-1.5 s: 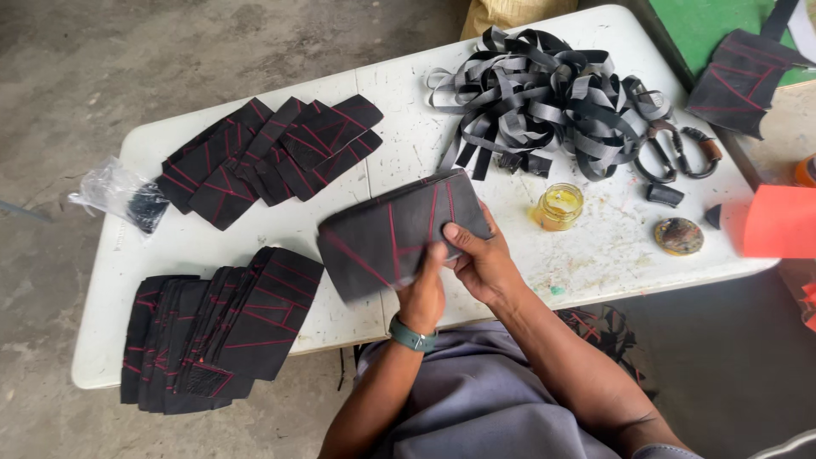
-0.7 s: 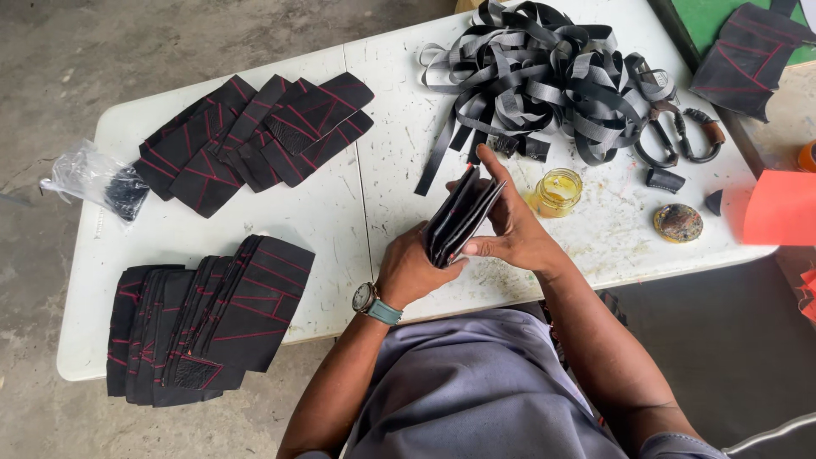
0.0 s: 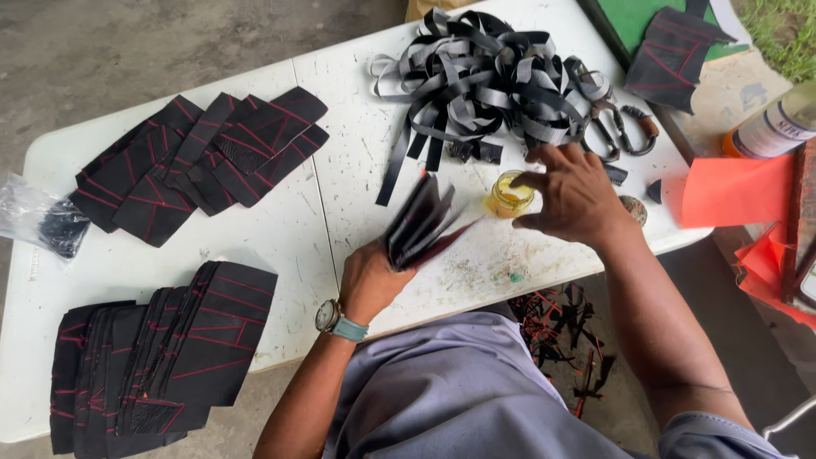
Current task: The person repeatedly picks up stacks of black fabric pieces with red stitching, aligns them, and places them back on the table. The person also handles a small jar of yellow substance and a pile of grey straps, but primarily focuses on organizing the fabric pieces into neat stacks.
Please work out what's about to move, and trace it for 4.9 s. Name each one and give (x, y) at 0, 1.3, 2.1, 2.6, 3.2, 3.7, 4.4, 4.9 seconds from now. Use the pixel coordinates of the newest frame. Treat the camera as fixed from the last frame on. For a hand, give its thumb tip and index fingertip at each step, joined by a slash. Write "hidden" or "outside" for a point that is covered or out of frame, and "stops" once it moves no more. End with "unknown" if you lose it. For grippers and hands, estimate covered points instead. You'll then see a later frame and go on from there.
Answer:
stack of black red-stitched fabric pieces with orange backing: (425, 226) (372, 200) (363, 198) (355, 209) (358, 204) stops
left hand: (414, 259)/(400, 249) (389, 213)/(397, 206) (382, 213)/(388, 203) (380, 221)/(384, 211) (374, 220)/(383, 206) (377, 214)/(387, 200) (372, 216)/(384, 203) (373, 217)/(382, 204)
right hand: (518, 225)/(515, 184) (480, 298)/(450, 246) (468, 281)/(444, 243) (529, 210)/(520, 193) (515, 226)/(511, 198) (520, 288)/(495, 229) (470, 284)/(440, 247) (456, 299)/(428, 254)

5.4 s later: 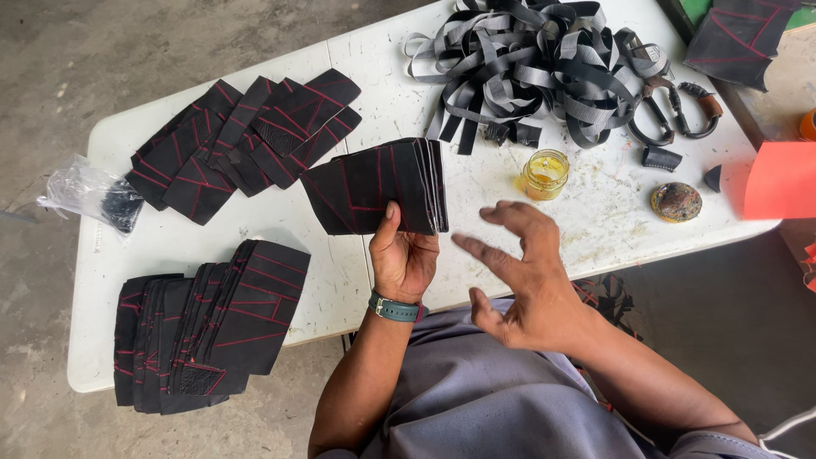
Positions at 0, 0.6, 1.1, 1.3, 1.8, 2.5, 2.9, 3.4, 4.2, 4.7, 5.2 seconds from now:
stack of black red-stitched fabric pieces with orange backing: (377, 187) (361, 191) (291, 187) (308, 183) (329, 173) (369, 132) (353, 115) (348, 101) (417, 81) (419, 71) (419, 71)
tangled pile of grey and black straps: (527, 73) (527, 73) (527, 73) (495, 64) (498, 35) (541, 26) (557, 38) (554, 28) (566, 40) (584, 45) (584, 45)
left hand: (392, 201)/(400, 190) (380, 204)/(387, 188) (336, 207)/(331, 189) (345, 207)/(345, 189) (351, 211)/(357, 196) (384, 176)/(388, 159) (372, 142)/(372, 131) (375, 133)/(376, 122) (402, 96)/(398, 60) (312, 146)/(269, 105) (310, 174)/(265, 120)
right hand: (475, 292)/(455, 236) (462, 274)/(437, 242) (391, 134)/(426, 86) (411, 121)/(455, 69) (415, 103)/(365, 48) (446, 64)/(408, 9) (521, 61)/(493, 6) (503, 88)/(475, 45) (550, 80)/(509, 29) (540, 75)/outside (508, 74)/outside

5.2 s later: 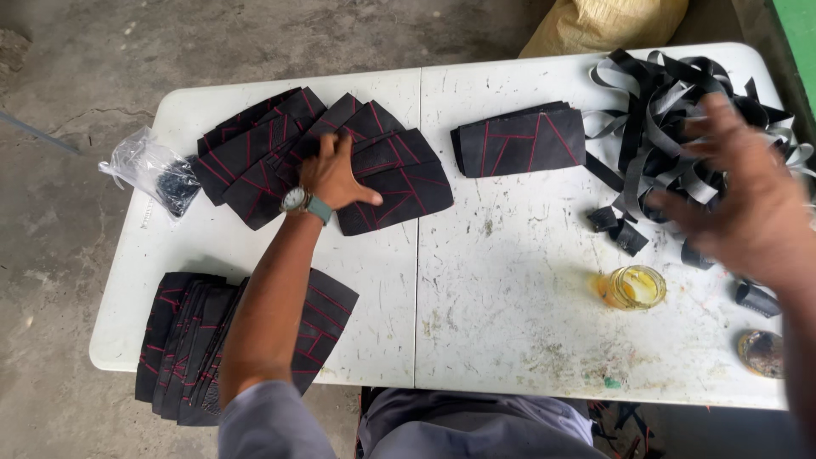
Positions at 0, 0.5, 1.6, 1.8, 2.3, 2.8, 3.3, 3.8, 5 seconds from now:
stack of black red-stitched fabric pieces: (390, 181) (402, 204) (465, 267) (473, 346) (497, 367) (512, 346) (489, 339) (483, 346) (638, 452)
left hand: (377, 209)/(344, 137) (388, 203)/(364, 158) (451, 270)/(429, 206) (415, 313)/(392, 233) (451, 299)/(441, 265) (487, 320)/(486, 292) (487, 303)/(494, 290) (488, 314)/(490, 287) (562, 363)/(550, 344)
right hand: (652, 202)/(709, 99) (418, 270)/(430, 199) (459, 291)/(498, 204) (516, 320)/(507, 234) (525, 335)/(569, 260) (531, 343)/(583, 270) (526, 350)/(571, 274) (641, 335)/(646, 292) (681, 419)/(664, 387)

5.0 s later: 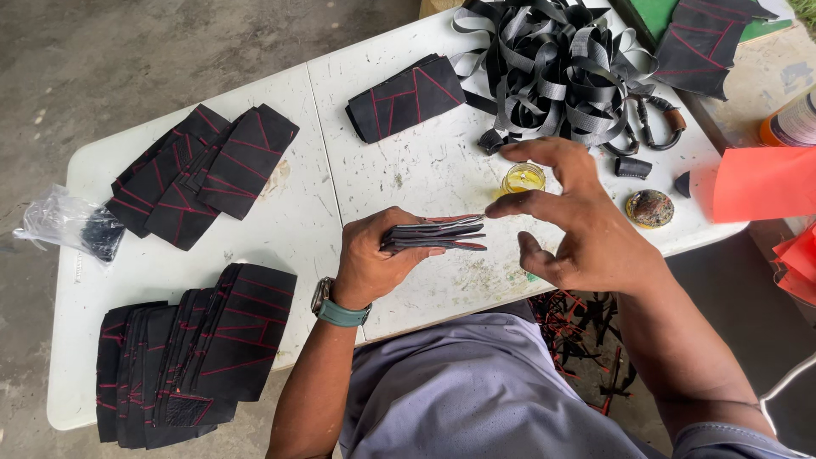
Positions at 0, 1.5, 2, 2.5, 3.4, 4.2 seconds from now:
stack of black red-stitched fabric pieces: (427, 236) (406, 229) (393, 236) (398, 241) (408, 243) (415, 252)
left hand: (442, 248)/(421, 231) (419, 237)/(396, 223) (406, 245)/(381, 234) (410, 253)/(388, 242) (419, 254)/(396, 242) (427, 258)/(407, 246)
right hand: (525, 247)/(492, 220) (520, 256)/(475, 230) (548, 202)/(534, 185) (529, 212)/(520, 191) (545, 241)/(520, 214) (516, 267)/(470, 236)

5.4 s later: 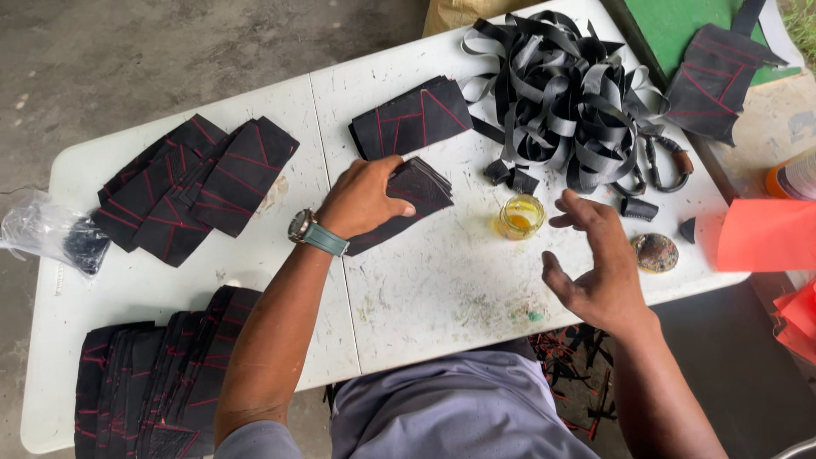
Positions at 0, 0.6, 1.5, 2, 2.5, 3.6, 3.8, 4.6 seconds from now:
stack of black red-stitched fabric pieces with orange backing: (411, 120) (411, 120) (408, 130) (416, 107) (464, 72) (707, 102) (617, 73) (420, 187)
stack of black red-stitched fabric pieces: (396, 205) (387, 214) (358, 244) (352, 228) (367, 204) (374, 186) (377, 178) (389, 158)
left hand: (411, 209)/(400, 167) (394, 197)/(388, 166) (315, 228)/(321, 202) (319, 211)/(315, 189) (348, 184)/(347, 160) (393, 176)/(393, 128) (398, 165)/(384, 104) (379, 191)/(389, 182)
right hand: (547, 258)/(568, 192) (534, 159)/(555, 72) (408, 141)/(367, 88) (412, 108)/(374, 63) (455, 79)/(416, 39) (750, 41)/outside (625, 84)/(627, 2) (433, 167)/(490, 95)

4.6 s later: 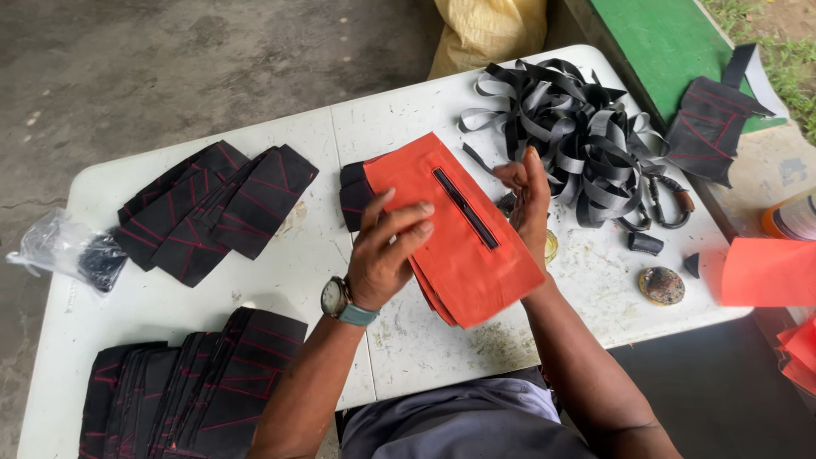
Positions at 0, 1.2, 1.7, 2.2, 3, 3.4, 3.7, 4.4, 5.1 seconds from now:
stack of black red-stitched fabric pieces with orange backing: (454, 232) (426, 297) (417, 300) (377, 292) (378, 284) (382, 228) (389, 215) (411, 227) (406, 231)
left hand: (413, 234)/(426, 228) (406, 288)/(402, 280) (401, 305)/(391, 286) (381, 302)/(380, 290) (352, 291)/(361, 252) (367, 228)/(374, 205) (366, 228)/(370, 203) (398, 227)/(405, 199) (288, 215)/(256, 175)
right hand: (468, 214)/(532, 155) (459, 316)/(519, 281) (434, 343)/(486, 272) (421, 331)/(465, 254) (452, 256)/(481, 220) (451, 222)/(485, 189) (438, 229)/(475, 172) (486, 278)/(517, 228) (422, 292)/(429, 233)

